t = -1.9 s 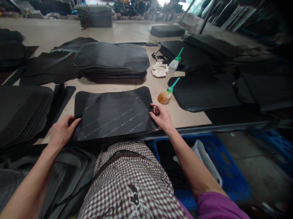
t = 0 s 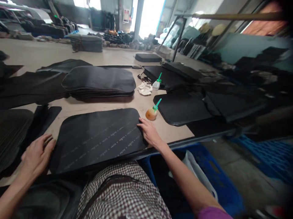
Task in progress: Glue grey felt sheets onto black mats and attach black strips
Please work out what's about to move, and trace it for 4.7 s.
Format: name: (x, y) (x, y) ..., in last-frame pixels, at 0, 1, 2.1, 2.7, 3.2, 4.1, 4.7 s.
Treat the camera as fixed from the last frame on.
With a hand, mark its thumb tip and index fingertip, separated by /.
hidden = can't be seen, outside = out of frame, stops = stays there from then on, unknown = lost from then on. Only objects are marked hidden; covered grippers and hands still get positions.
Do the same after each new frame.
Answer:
black mat with white-lettered lining: (100, 137) (100, 136) (104, 138) (104, 137) (104, 137) (105, 135) (101, 133)
left hand: (53, 141)/(53, 132) (72, 126)/(64, 120) (123, 154)/(126, 151) (126, 157)/(130, 153) (126, 155)/(130, 152) (124, 156)/(127, 149) (121, 160)/(124, 141)
right hand: (145, 129)/(136, 125) (130, 117)/(134, 110) (137, 148)/(133, 146) (137, 148)/(133, 146) (137, 149)/(133, 145) (136, 152)/(133, 146) (136, 145)/(135, 138)

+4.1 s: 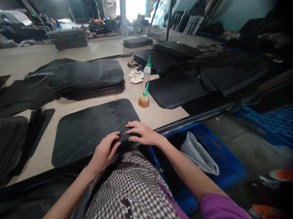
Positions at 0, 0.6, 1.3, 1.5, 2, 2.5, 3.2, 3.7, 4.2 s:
black mat with white-lettered lining: (96, 128) (98, 129) (107, 130) (106, 129) (104, 128) (103, 127) (98, 109) (92, 76) (95, 74)
left hand: (117, 144)/(120, 137) (116, 148)/(117, 131) (75, 120)/(71, 113) (69, 121)/(66, 115) (70, 121)/(66, 115) (59, 130)/(59, 131) unknown
right hand: (130, 139)/(127, 134) (129, 133)/(128, 127) (121, 105)/(123, 99) (120, 105)/(122, 100) (121, 107)/(123, 97) (129, 106)/(130, 103) (122, 82)/(123, 77) (111, 58)/(114, 57) (127, 122)/(126, 119)

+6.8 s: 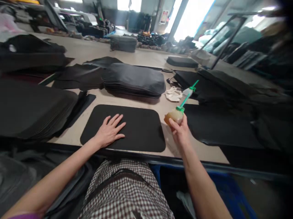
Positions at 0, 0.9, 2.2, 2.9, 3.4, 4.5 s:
amber glue bottle with green nozzle: (174, 117) (87, 130) (144, 108) (180, 129) (178, 150) (87, 143)
left hand: (121, 136)/(123, 124) (123, 138)/(125, 127) (125, 139)/(125, 128) (125, 139)/(126, 128) (124, 139)/(126, 128) (97, 121)/(101, 120)
right hand: (168, 118)/(174, 109) (85, 136)/(85, 123) (146, 113)/(143, 102) (177, 133)/(178, 121) (176, 155)/(178, 140) (85, 148)/(88, 133)

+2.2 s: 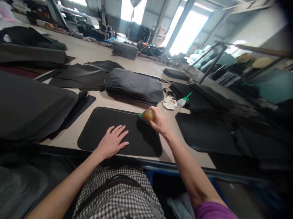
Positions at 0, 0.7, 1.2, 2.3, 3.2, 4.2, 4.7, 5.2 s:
amber glue bottle with green nozzle: (148, 115) (173, 133) (170, 150) (100, 137) (176, 128) hidden hidden (170, 127)
left hand: (127, 143)/(128, 132) (127, 143)/(129, 133) (127, 143)/(128, 132) (101, 122)/(104, 121) (86, 114)/(90, 112) outside unknown
right hand: (150, 119)/(148, 109) (179, 142)/(180, 131) (178, 163)/(179, 149) (92, 149)/(95, 133) (175, 131)/(180, 126) unknown

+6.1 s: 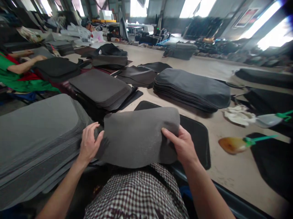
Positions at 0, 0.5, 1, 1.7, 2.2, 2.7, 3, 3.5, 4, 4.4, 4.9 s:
grey felt sheet: (139, 137) (155, 150) (155, 135) (170, 125) (167, 126) (169, 127) stops
left hand: (103, 133)/(100, 126) (127, 147)/(131, 153) unknown
right hand: (163, 130)/(163, 125) (176, 137)/(171, 130) (217, 155)/(214, 146) (211, 147)/(210, 144) (211, 150)/(212, 142) (206, 149)/(211, 140) (203, 150)/(209, 140) (203, 151)/(209, 140) stops

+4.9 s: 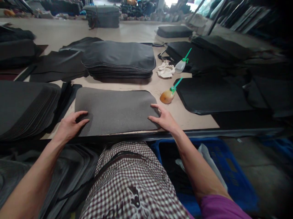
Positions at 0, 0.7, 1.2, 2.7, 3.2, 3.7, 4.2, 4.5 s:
left hand: (89, 120)/(87, 113) (88, 118)/(86, 109) (87, 119)/(85, 111) (103, 122)/(102, 110) stops
right hand: (150, 117)/(150, 106) (148, 117)/(148, 107) (147, 117)/(149, 107) (152, 105)/(151, 100) (153, 108)/(152, 105) (152, 108)/(152, 106) (138, 113)/(138, 107) (102, 135)/(108, 117)

